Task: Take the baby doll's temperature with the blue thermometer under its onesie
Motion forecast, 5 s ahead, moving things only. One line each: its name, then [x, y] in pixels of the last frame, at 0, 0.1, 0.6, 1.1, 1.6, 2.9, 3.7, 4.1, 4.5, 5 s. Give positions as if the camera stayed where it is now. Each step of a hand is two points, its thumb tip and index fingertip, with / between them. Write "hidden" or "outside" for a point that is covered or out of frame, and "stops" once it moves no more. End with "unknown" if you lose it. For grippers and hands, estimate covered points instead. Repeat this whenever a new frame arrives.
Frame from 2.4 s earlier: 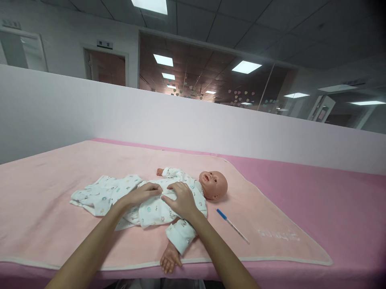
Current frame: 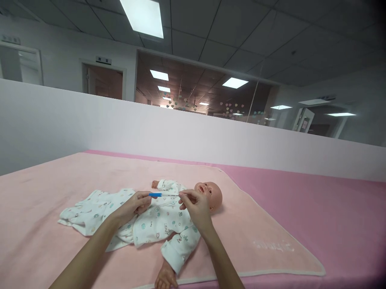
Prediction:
blue-tipped thermometer: [166, 195] [164, 196] [164, 197] [164, 198] [165, 200] [172, 188] [193, 179] [229, 235] [226, 238] [227, 240]
left hand: [153, 197]/[150, 203] [150, 192]/[145, 203] [151, 191]/[147, 207] [151, 192]/[147, 209] [151, 193]/[144, 210] [154, 195]/[154, 207] [152, 189]/[158, 199] [155, 192]/[158, 201] stops
right hand: [182, 194]/[179, 196] [179, 193]/[177, 196] [180, 193]/[178, 203] [182, 193]/[179, 205] [183, 193]/[181, 210] [180, 186]/[177, 190] [194, 181]/[191, 186] [232, 233]/[231, 235] [228, 235]/[227, 242] [188, 198]/[186, 200]

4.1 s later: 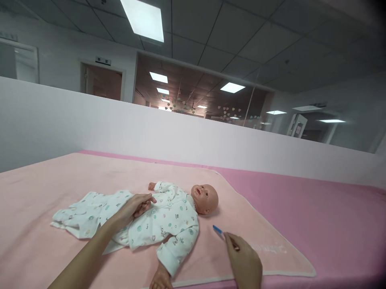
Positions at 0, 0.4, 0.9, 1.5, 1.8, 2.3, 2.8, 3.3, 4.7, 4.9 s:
right hand: [228, 235]/[227, 237] [224, 238]/[223, 245] [185, 200]/[183, 202] [187, 201]/[185, 202] [187, 200]/[185, 201] [185, 202]/[182, 202] [188, 198]/[183, 196] [172, 204]/[169, 201] [173, 203]/[169, 205] [172, 204]/[168, 206]

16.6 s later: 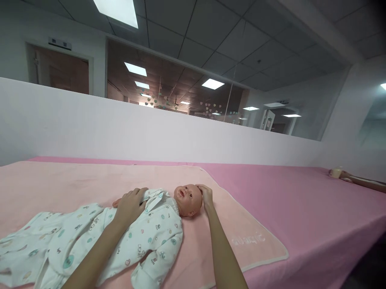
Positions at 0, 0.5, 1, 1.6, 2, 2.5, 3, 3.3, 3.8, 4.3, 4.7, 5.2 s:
right hand: [199, 185]/[194, 187] [200, 185]/[188, 188] [198, 186]/[196, 180] [197, 186]/[195, 181] [197, 186]/[191, 189] [198, 186]/[188, 191] [197, 185]/[188, 189] [198, 186]/[189, 189] [197, 186]/[187, 190] [196, 186]/[188, 187] [198, 186]/[186, 192] [198, 185]/[193, 186]

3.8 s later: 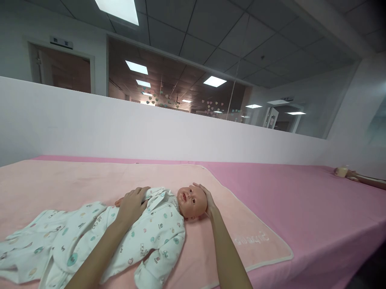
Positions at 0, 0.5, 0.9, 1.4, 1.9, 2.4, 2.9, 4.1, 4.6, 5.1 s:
blue-tipped thermometer: hidden hidden hidden hidden hidden hidden [177, 184] [168, 189] [216, 241] [211, 234]
left hand: [145, 198]/[150, 189] [145, 198]/[150, 189] [145, 198]/[150, 189] [146, 199]/[150, 189] [146, 198]/[150, 189] [146, 195]/[148, 188] [146, 188]/[147, 184] [147, 190]/[148, 180] [168, 207]/[172, 202] [165, 206]/[168, 206]
right hand: [199, 184]/[189, 188] [198, 184]/[191, 186] [201, 184]/[188, 190] [200, 183]/[196, 184] [171, 200]/[174, 205] [166, 196]/[166, 196] [189, 180]/[189, 176] [191, 187]/[189, 184] [226, 251]/[228, 251] [171, 207]/[166, 206]

